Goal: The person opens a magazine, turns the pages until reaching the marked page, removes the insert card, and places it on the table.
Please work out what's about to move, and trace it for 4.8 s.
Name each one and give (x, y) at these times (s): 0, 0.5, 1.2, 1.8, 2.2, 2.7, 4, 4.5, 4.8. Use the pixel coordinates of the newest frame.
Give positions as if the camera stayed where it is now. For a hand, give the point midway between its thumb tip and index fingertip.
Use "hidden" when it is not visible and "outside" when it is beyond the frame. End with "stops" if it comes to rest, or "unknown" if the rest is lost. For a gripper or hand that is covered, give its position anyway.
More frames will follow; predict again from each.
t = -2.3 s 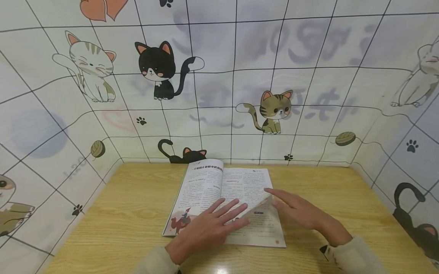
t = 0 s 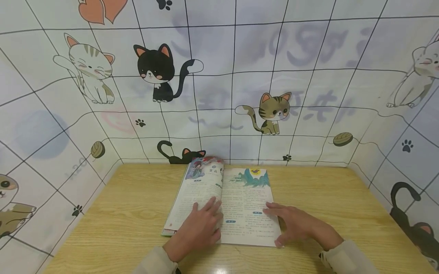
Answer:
right hand: (272, 228) (272, 227) (271, 226) (270, 223) (268, 217) (262, 205) (268, 225) stops

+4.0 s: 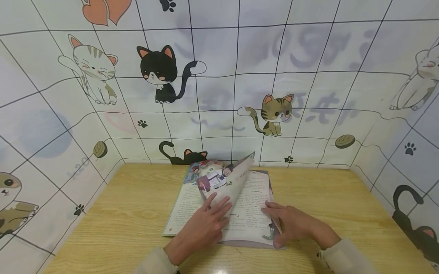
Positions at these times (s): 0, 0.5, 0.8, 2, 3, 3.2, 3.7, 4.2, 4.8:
right hand: (270, 227) (270, 227) (270, 228) (270, 227) (267, 223) (265, 219) (262, 204) (268, 197) (271, 225)

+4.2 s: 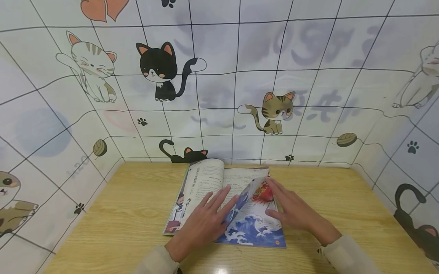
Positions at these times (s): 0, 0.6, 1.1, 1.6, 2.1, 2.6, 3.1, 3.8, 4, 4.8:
left hand: (235, 212) (232, 219) (228, 223) (226, 220) (225, 219) (225, 219) (225, 219) (229, 222) stops
right hand: (268, 196) (272, 224) (273, 227) (274, 227) (273, 227) (273, 226) (272, 224) (271, 221) (269, 217) (267, 202)

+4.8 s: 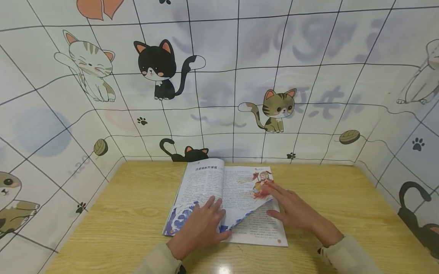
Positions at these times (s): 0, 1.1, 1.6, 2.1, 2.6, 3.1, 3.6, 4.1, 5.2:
left hand: (230, 223) (235, 219) (227, 223) (226, 220) (225, 219) (225, 219) (231, 224) (230, 227) (237, 215)
right hand: (268, 201) (273, 215) (275, 227) (275, 227) (274, 227) (274, 226) (272, 223) (269, 214) (272, 206)

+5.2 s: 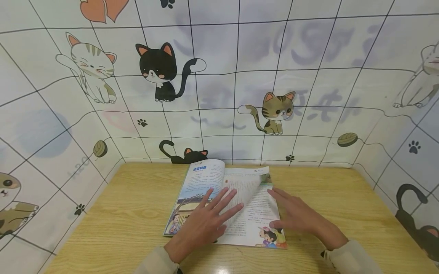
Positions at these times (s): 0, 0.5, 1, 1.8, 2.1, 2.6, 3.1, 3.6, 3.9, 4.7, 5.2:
left hand: (237, 217) (229, 225) (224, 222) (225, 221) (225, 221) (225, 221) (232, 228) (230, 221) (238, 216) (229, 223) (225, 223)
right hand: (271, 208) (273, 226) (274, 226) (274, 226) (273, 225) (272, 223) (267, 213) (264, 203) (270, 194) (271, 222) (272, 222)

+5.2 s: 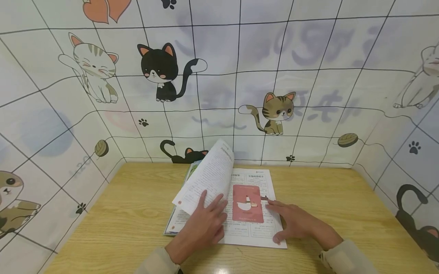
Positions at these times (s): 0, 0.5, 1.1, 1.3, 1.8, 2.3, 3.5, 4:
right hand: (272, 222) (271, 222) (270, 215) (266, 204) (254, 193) (251, 195) (248, 194) (252, 197)

